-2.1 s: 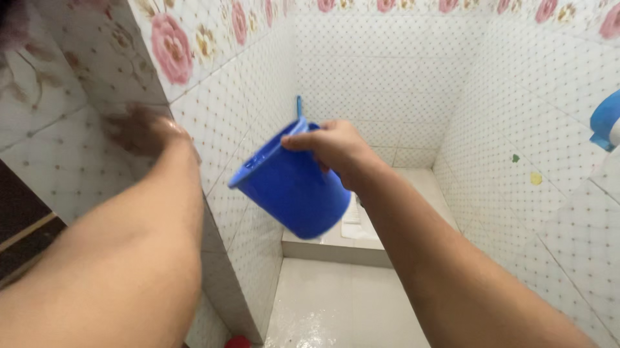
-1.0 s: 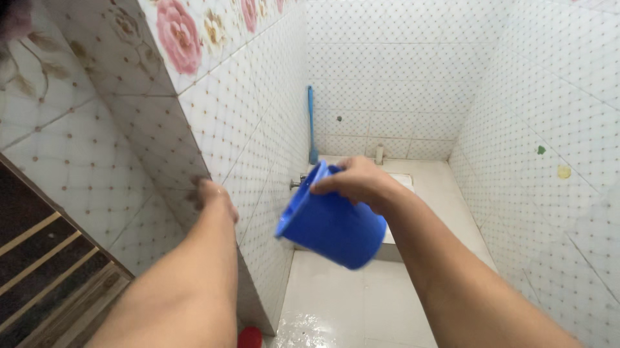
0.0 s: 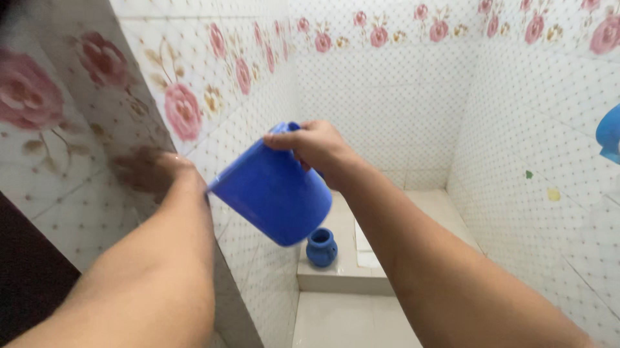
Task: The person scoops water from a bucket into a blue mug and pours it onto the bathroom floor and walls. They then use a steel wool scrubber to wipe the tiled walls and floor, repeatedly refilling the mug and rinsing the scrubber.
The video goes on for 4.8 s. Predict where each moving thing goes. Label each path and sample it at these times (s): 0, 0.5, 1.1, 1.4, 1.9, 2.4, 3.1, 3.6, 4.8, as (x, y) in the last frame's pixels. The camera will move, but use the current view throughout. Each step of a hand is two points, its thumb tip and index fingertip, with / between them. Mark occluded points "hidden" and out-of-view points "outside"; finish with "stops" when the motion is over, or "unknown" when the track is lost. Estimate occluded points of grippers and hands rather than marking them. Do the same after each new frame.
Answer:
blue plastic mug: (273, 189) (355, 330) outside outside outside outside outside outside outside
left hand: (146, 152)/(120, 173) (284, 314)/(281, 332) outside outside outside outside outside outside outside
right hand: (269, 140)/(277, 149) (350, 332)/(356, 302) outside outside outside outside outside outside outside

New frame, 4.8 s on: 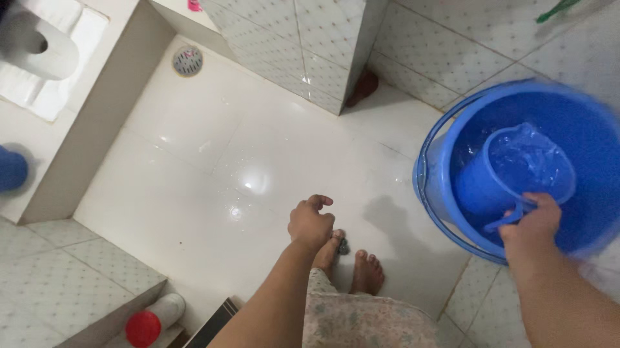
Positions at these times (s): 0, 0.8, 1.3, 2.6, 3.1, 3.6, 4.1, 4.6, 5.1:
blue plastic mug: (516, 176) outside outside (293, 182) (247, 185) (248, 189) (238, 200) (191, 247) (211, 242)
black door with gold stripes and roses: (213, 327) (213, 327) (213, 327) (213, 327) (213, 327) (213, 327) (213, 327) (213, 327) outside
left hand: (326, 221)/(329, 206) outside outside outside/(4, 347) outside outside/(14, 332) outside outside outside
right hand: (530, 193)/(532, 197) (165, 157)/(196, 147) outside (306, 159)/(317, 151) (275, 174)/(282, 178) (273, 183)/(279, 188) (260, 192)/(269, 195) (196, 214)/(210, 204) (205, 207)/(220, 198)

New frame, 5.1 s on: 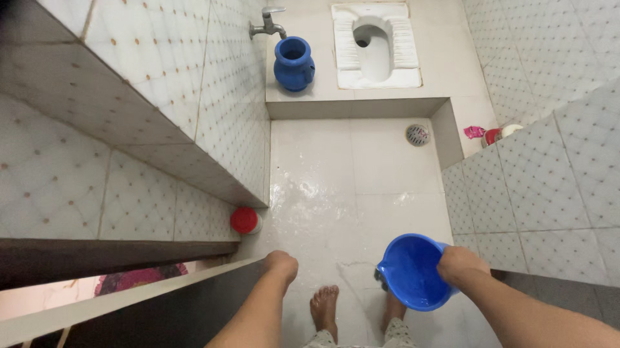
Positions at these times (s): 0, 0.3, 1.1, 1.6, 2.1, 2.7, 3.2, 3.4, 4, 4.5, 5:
blue plastic mug: (417, 272) (395, 274) (391, 329) outside outside outside outside outside outside outside outside
black door with gold stripes and roses: (145, 314) outside outside outside outside outside outside outside outside outside hidden
left hand: (288, 264)/(287, 255) (267, 287)/(259, 286) outside outside outside outside outside outside outside outside outside
right hand: (448, 264)/(448, 264) (419, 262)/(419, 256) (395, 343)/(368, 312) outside outside outside outside outside outside outside/(289, 334) outside

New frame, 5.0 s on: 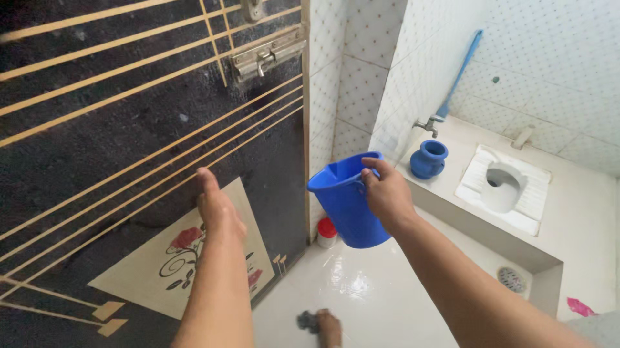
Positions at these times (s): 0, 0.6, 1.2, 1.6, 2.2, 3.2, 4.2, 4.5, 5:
blue plastic mug: (353, 199) (306, 192) (286, 185) (279, 186) (283, 176) (297, 178) (316, 201) (323, 208) (311, 210)
black door with gold stripes and roses: (160, 174) (84, 195) (72, 199) (67, 204) (67, 201) (72, 186) (117, 203) (108, 199) (108, 210)
left hand: (205, 164)/(196, 189) (170, 189)/(162, 135) (160, 176)/(162, 135) (160, 170)/(169, 137) (162, 177)/(172, 135) (169, 181)/(171, 134) (167, 184)/(159, 133) (164, 181)/(162, 134) (169, 186)/(165, 127)
right hand: (362, 170)/(364, 158) (312, 155)/(310, 146) (280, 157)/(276, 146) (264, 160)/(260, 149) (264, 164)/(258, 157) (292, 175)/(288, 176) (317, 209)/(313, 210) (324, 210)/(320, 210) (312, 216)/(307, 216)

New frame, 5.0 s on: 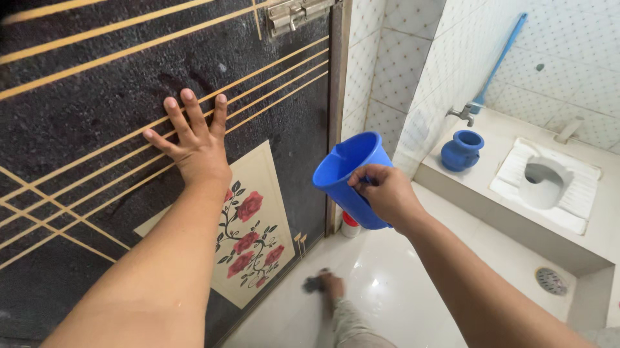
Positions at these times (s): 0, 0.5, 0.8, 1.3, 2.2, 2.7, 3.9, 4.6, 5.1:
blue plastic mug: (356, 180) (357, 188) (360, 186) (380, 187) (471, 137) (479, 117) (538, 112) (525, 127) outside
black door with gold stripes and roses: (165, 164) (166, 159) (167, 156) (182, 143) (290, 107) (295, 120) hidden hidden hidden
left hand: (215, 153)/(217, 91) (215, 155)/(220, 96) (218, 155)/(221, 97) (222, 164)/(219, 89) (393, 132)/(345, 108) (378, 152)/(348, 132) (499, 127)/(509, 114) (475, 139)/(486, 130) (547, 178)/(565, 168)
right hand: (357, 185)/(352, 185) (355, 193)/(351, 194) (359, 193)/(355, 192) (378, 196)/(375, 195) (468, 149)/(465, 148) (478, 127)/(476, 126) (534, 121)/(530, 120) (520, 138)/(516, 136) (609, 197)/(605, 192)

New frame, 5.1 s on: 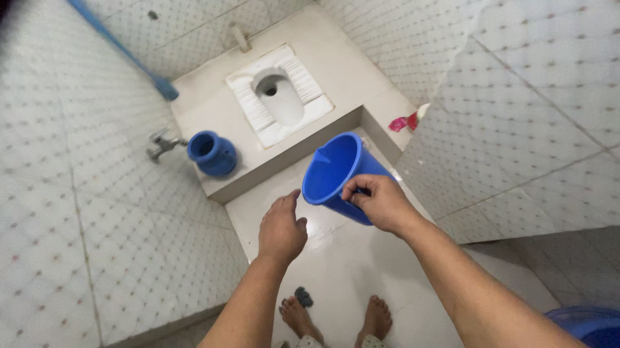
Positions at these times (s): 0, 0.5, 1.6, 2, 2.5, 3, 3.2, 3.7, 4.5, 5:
blue plastic mug: (345, 179) (439, 170) (363, 150) (450, 168) (345, 162) (380, 153) (436, 158) (519, 164) (429, 161) (491, 218)
left hand: (302, 222)/(297, 191) (386, 197)/(386, 165) (315, 184)/(309, 154) (397, 188)/(402, 156) (291, 213)/(284, 181) (323, 192)/(317, 161) (372, 184)/(372, 152) (436, 181)/(444, 152) (358, 189)/(361, 160) (388, 226)/(388, 195)
right hand: (352, 199)/(345, 200) (446, 191)/(441, 190) (381, 175)/(375, 177) (458, 188)/(452, 187) (365, 177)/(360, 179) (400, 176)/(393, 177) (450, 182)/(444, 181) (526, 189)/(522, 187) (442, 185)/(437, 185) (502, 227)/(497, 222)

